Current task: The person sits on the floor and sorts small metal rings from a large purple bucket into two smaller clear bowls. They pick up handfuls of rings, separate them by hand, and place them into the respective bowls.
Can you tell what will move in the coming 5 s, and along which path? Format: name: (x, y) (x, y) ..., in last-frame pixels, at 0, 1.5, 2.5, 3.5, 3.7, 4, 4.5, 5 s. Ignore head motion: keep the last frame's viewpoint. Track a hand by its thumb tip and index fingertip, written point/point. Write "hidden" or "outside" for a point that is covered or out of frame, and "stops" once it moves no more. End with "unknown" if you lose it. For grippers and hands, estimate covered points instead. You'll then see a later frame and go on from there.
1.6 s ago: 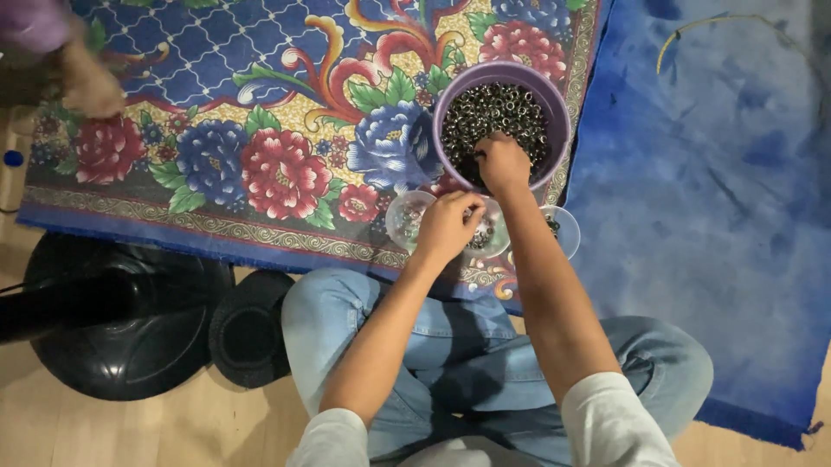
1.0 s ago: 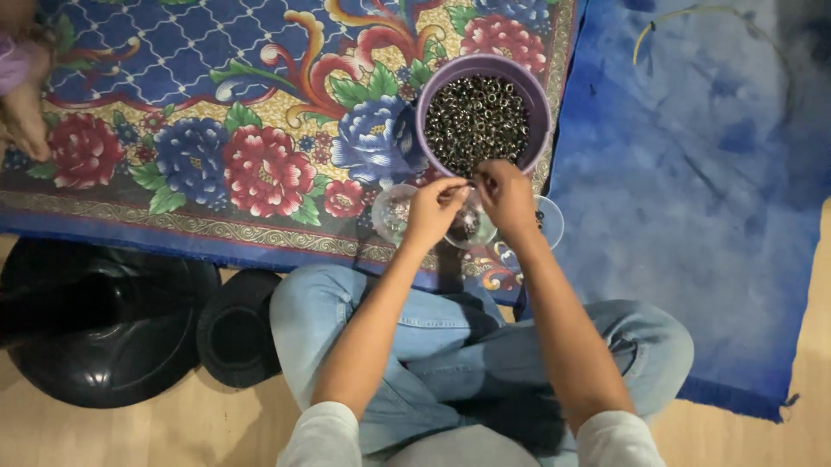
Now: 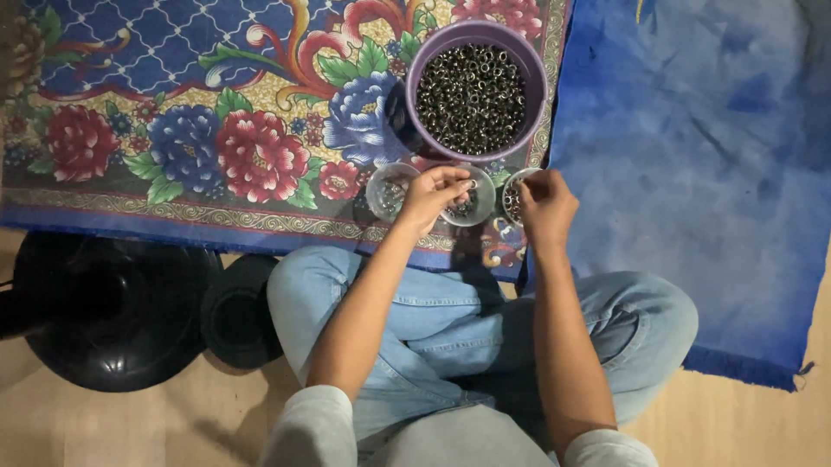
small bunch of metal rings: hidden (481, 103) (467, 110) (449, 188) (439, 184) (437, 180) stops
left hand: (467, 186)/(466, 172) (477, 113)/(484, 111) (472, 112)/(472, 115) (444, 193)/(446, 190) (441, 186)/(439, 184) (437, 181)/(436, 178) stops
right hand: (520, 186)/(528, 180) (516, 176)/(517, 171) (507, 175)/(509, 171) (495, 189)/(494, 185) (524, 192)/(524, 189) (536, 193)/(536, 190) (538, 193)/(538, 192) (523, 195)/(524, 190)

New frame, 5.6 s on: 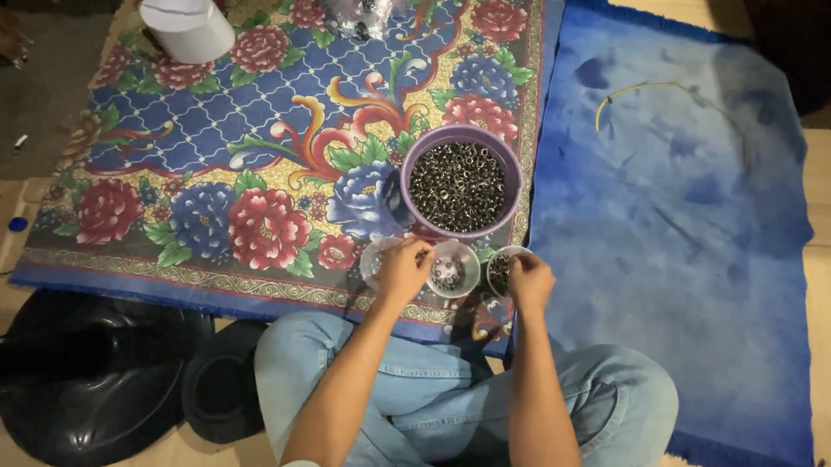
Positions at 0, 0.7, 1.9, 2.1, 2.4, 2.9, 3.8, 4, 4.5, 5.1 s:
small bunch of metal rings: (426, 253) (433, 257) (440, 246) (453, 257) (455, 262) (446, 257) (454, 260) (455, 259) (454, 260) (443, 255)
left hand: (435, 256)/(433, 256) (438, 259)/(438, 258) (445, 257)/(442, 243) (453, 267)/(454, 252) (450, 270)/(450, 257) (442, 260)/(451, 253) (448, 255)/(449, 249) (449, 256)/(450, 251) (447, 259)/(449, 250) (442, 251)/(443, 243)
right hand: (514, 261)/(514, 258) (479, 240)/(478, 235) (456, 233)/(453, 230) (454, 256)/(452, 252) (462, 263)/(455, 262) (482, 256)/(480, 258) (452, 264)/(455, 254) (452, 264)/(456, 253) (473, 257)/(468, 251) (514, 275)/(516, 268)

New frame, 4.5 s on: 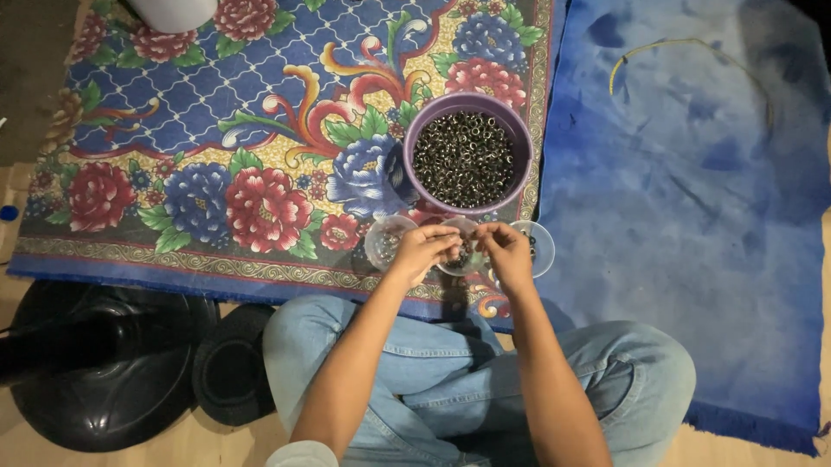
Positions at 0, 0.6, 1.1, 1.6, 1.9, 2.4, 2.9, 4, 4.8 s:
small bunch of metal rings: (460, 239) (449, 234) (463, 242) (514, 245) hidden hidden hidden hidden hidden
small bunch of metal rings: hidden hidden hidden hidden hidden hidden (475, 181) (469, 236) (466, 240)
right hand: (480, 236)/(475, 229) (522, 252)/(523, 244) (461, 244)/(461, 237) (521, 249)/(524, 249) (503, 187)/(505, 186) (489, 174)/(485, 167) (475, 182)/(471, 178) (480, 243)/(470, 230) (467, 240)/(467, 240)

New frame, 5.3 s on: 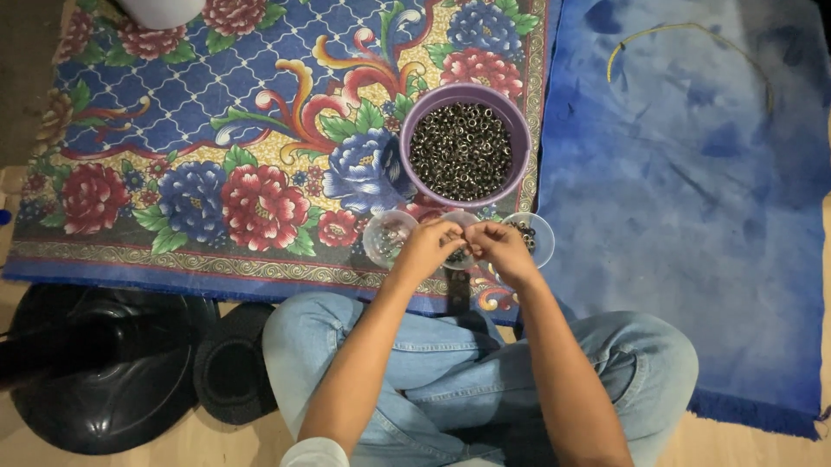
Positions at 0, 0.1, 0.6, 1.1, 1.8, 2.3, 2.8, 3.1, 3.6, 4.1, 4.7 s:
small bunch of metal rings: hidden hidden hidden hidden hidden hidden (476, 176) (480, 172) (474, 234) (471, 233) (458, 230)
left hand: (463, 245)/(464, 235) (460, 247)/(463, 238) (462, 248)/(462, 237) (463, 242)/(461, 232) (462, 260)/(464, 250) (457, 254)/(460, 247) (463, 245)/(466, 237) (464, 244)/(465, 237) (476, 247)/(476, 224) (467, 238)/(470, 227) (453, 225)/(454, 219)
right hand: (467, 234)/(464, 233) (463, 239)/(462, 234) (470, 239)/(465, 233) (468, 232)/(465, 235) (502, 224)/(503, 219) (469, 188)/(476, 181) (474, 177)/(471, 177) (480, 168)/(477, 167) (477, 232)/(476, 228) (473, 230)/(472, 230) (512, 236)/(526, 229)

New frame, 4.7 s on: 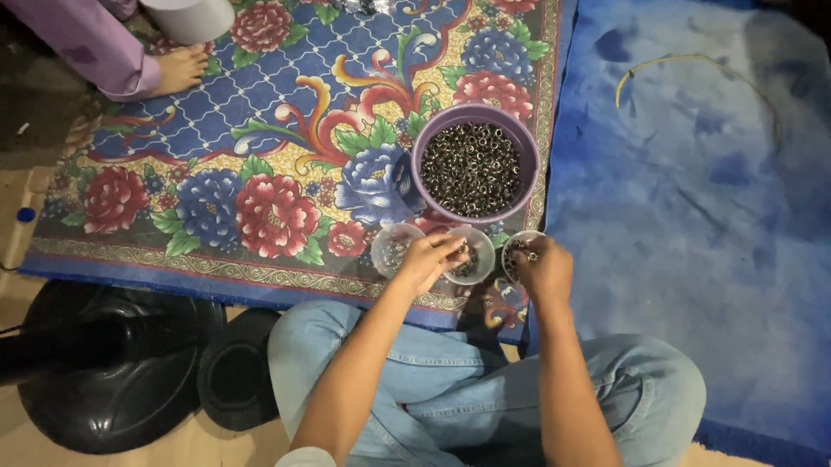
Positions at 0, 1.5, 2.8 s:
left hand: (459, 241)/(460, 236) (469, 249)/(464, 241) (470, 258)/(471, 252)
right hand: (517, 255)/(531, 248) (464, 258)/(464, 253) (488, 190)/(486, 186)

